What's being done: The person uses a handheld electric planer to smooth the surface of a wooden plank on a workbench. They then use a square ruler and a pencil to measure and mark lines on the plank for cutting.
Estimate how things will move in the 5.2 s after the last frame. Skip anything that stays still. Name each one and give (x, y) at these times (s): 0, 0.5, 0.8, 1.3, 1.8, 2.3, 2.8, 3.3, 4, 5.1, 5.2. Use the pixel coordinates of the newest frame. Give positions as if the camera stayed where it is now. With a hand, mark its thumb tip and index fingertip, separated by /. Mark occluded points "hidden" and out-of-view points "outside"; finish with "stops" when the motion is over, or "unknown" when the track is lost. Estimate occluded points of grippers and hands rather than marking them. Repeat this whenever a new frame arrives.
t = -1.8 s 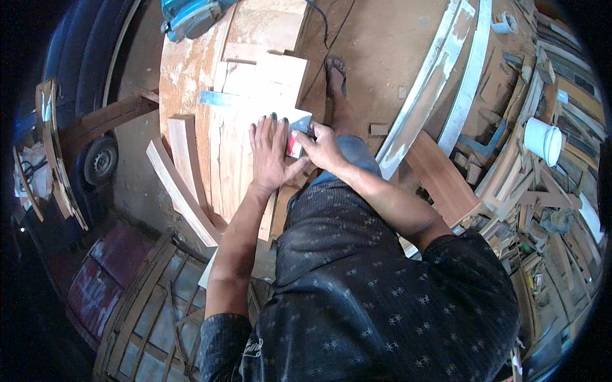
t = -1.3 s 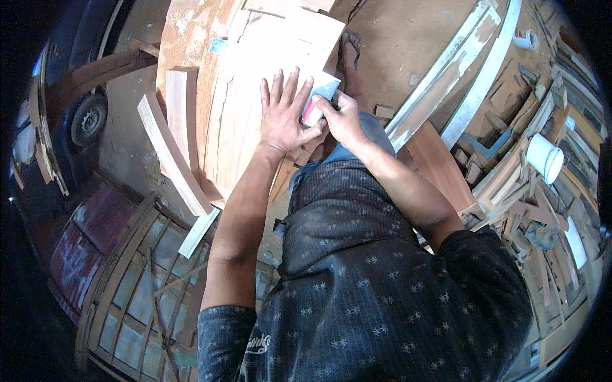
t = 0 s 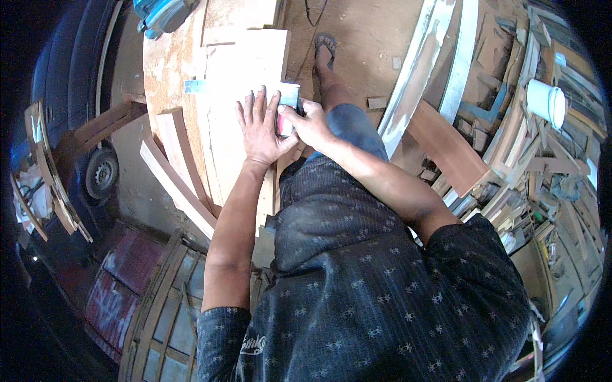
steel try square with red-labelled handle: (280, 91) (281, 88) (284, 88) (287, 86) (285, 86) (287, 87) (280, 86) (258, 85) (262, 83) (267, 85) (269, 84)
dark pencil: hidden hidden hidden hidden hidden hidden hidden (223, 52) (270, 65) (220, 66) (251, 63)
right hand: (281, 109)/(280, 105) (284, 106)/(283, 103) (286, 105)/(285, 102) (288, 103)/(285, 101) (288, 104)/(286, 100) (290, 104)/(289, 100) (297, 98)/(300, 100) (218, 47)/(226, 49) (271, 63)/(273, 60) (216, 70)/(221, 65) (248, 65)/(253, 62)

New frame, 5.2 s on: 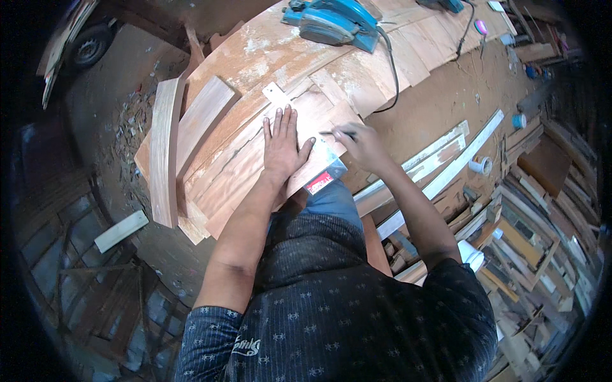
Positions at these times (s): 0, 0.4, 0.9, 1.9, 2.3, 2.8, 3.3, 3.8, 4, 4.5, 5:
steel try square with red-labelled handle: (321, 149) (322, 154) (404, 140) (407, 138) (351, 148) (333, 143) (336, 141) (337, 142) (337, 140) (334, 134) (333, 134)
dark pencil: (337, 133) (356, 171) (372, 177) (406, 190) hidden hidden hidden hidden hidden (353, 111) (333, 101)
left hand: (312, 141)/(291, 111) (305, 139)/(287, 110) (276, 190)/(290, 165) (266, 196)/(282, 161) (291, 185)/(296, 160) (323, 141)/(307, 110) (326, 139)/(305, 107) (325, 139)/(305, 107) (326, 138)/(306, 107) (329, 131)/(301, 97) (330, 130)/(304, 97)
right hand: (336, 135)/(336, 132) (345, 169)/(344, 165) (406, 175)/(402, 174) (408, 170)/(402, 174) (356, 170)/(351, 169) (332, 159)/(328, 157) (338, 157)/(332, 158) (339, 158)/(334, 158) (340, 158)/(336, 157) (375, 104)/(363, 104) (334, 104)/(330, 98)

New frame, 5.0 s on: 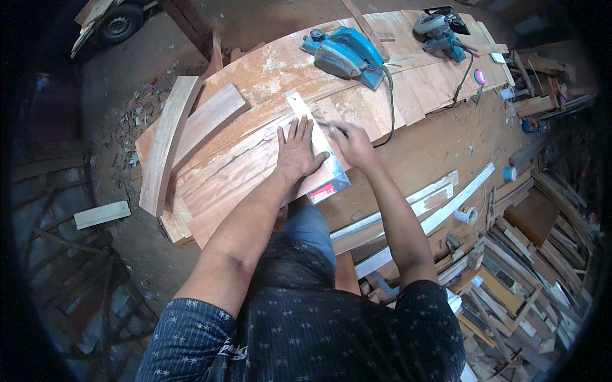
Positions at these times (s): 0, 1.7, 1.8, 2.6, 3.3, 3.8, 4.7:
steel try square with red-labelled handle: (328, 159) (326, 161) (326, 162) (428, 168) (432, 179) (427, 169) (371, 54)
dark pencil: (334, 127) (364, 183) (362, 184) (387, 209) (404, 226) (402, 220) (406, 124)
wide pale wooden plank: (273, 175) (273, 175) (273, 175) (259, 175) (253, 168) (249, 167) (275, 176)
left hand: (326, 156)/(308, 121) (324, 159)/(305, 125) (324, 159)/(305, 124) (273, 201)/(289, 174) (244, 186)/(264, 141) (244, 185)/(265, 140) (318, 200)/(324, 172)
right hand: (334, 130)/(332, 125) (359, 186)/(355, 178) (361, 188)/(358, 182) (419, 195)/(415, 195) (425, 202)/(420, 202) (421, 191)/(416, 194) (403, 85)/(399, 90)

